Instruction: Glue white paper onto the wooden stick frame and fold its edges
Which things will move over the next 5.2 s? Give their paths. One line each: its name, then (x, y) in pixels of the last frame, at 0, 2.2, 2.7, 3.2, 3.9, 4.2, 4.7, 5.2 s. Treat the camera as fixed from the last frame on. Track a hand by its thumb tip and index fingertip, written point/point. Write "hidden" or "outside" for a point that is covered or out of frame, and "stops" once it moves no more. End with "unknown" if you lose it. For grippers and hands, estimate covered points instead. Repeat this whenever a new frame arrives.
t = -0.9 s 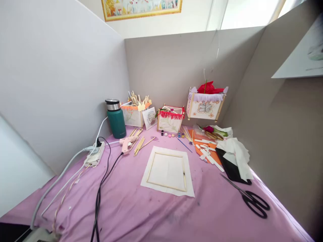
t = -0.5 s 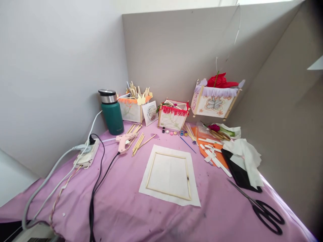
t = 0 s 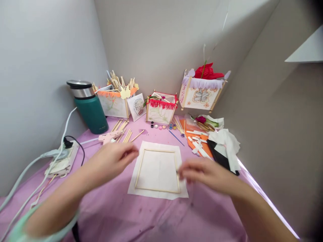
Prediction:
left hand: (137, 159)/(135, 164) (190, 236)/(194, 238) (191, 235)/outside (146, 146)/(147, 148) (143, 146)/(144, 148) stops

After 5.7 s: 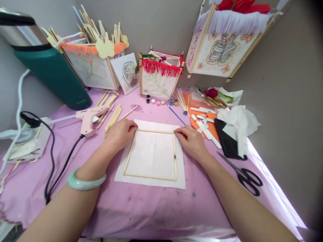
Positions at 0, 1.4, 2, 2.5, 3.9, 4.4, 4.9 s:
left hand: (135, 127)/(137, 128) (148, 122)/(149, 123) (158, 129)/(160, 130) stops
right hand: (179, 133)/(174, 133) (181, 132)/(180, 135) (174, 140)/(179, 146) (175, 140)/(180, 147) (175, 141)/(178, 146) (174, 141)/(177, 145) (173, 141)/(175, 144)

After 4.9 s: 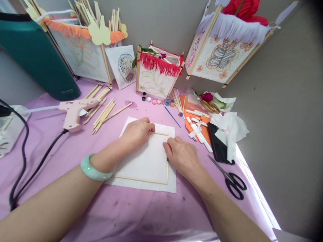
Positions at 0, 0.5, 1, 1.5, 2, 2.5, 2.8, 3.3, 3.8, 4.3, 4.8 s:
left hand: (150, 130)/(153, 132) (151, 130)/(153, 131) (126, 111)/(128, 113) (66, 134)/(69, 133) (118, 153)/(115, 160) (121, 159)/(119, 159) (129, 178)/(131, 172) (135, 180)/(139, 179) (136, 179)/(138, 178) (120, 174)/(126, 169) (77, 126)/(62, 120)

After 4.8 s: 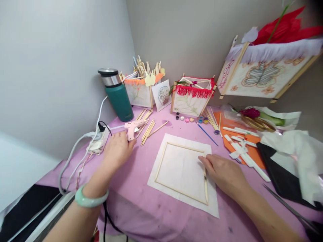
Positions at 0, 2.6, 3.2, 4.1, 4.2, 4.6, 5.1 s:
pink hot glue gun: (132, 128) (245, 171) (232, 167) (232, 165) (232, 165) (234, 165) (236, 166)
left hand: (135, 139)/(127, 134) (164, 140)/(167, 134) (189, 146)/(191, 147) stops
right hand: (202, 158)/(209, 168) (238, 176)/(235, 192) (224, 159)/(218, 171) (219, 158)/(219, 173) (220, 158)/(220, 174) (220, 159)/(220, 174) (221, 159)/(221, 176)

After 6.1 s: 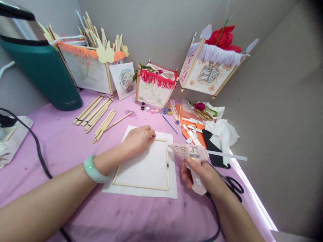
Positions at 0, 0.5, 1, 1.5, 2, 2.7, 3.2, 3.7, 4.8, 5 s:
pink hot glue gun: (192, 157) (208, 211) (205, 214) (206, 214) (207, 216) (238, 229) (164, 145) (88, 118) (90, 120) (90, 120)
left hand: (152, 137)/(153, 138) (147, 188)/(154, 186) (145, 188)/(149, 191) (145, 187)/(149, 190) (144, 188)/(148, 190) (144, 189)/(148, 188) (158, 201)/(156, 190) (91, 126)/(82, 136) (153, 191)/(161, 188) (153, 189)/(160, 188)
right hand: (184, 157)/(184, 172) (201, 217)/(198, 237) (195, 221)/outside (195, 222)/outside (194, 222)/outside (237, 235)/(207, 230) (165, 167)/(137, 161) (179, 145)/(176, 148) (165, 162)/(171, 171) (165, 164)/(171, 172)

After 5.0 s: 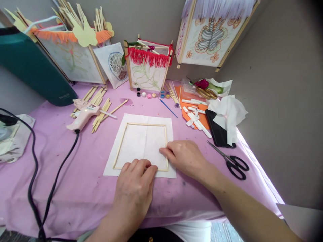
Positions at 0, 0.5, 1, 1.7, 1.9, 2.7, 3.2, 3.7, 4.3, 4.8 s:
left hand: (150, 171)/(158, 170) (152, 172)/(157, 171) (154, 124)/(157, 123) (155, 124)/(158, 126) (155, 124)/(159, 126) (156, 124)/(160, 126) (151, 143)/(153, 144) (153, 168)/(155, 171) (153, 168)/(154, 172) (151, 169)/(152, 173)
right hand: (162, 148)/(170, 155) (163, 144)/(170, 153) (165, 137)/(170, 144) (165, 136)/(168, 141) (166, 136)/(168, 141) (164, 136)/(167, 140) (164, 137)/(167, 140) (164, 137)/(167, 139) (163, 137)/(167, 140) (163, 138)/(169, 142)

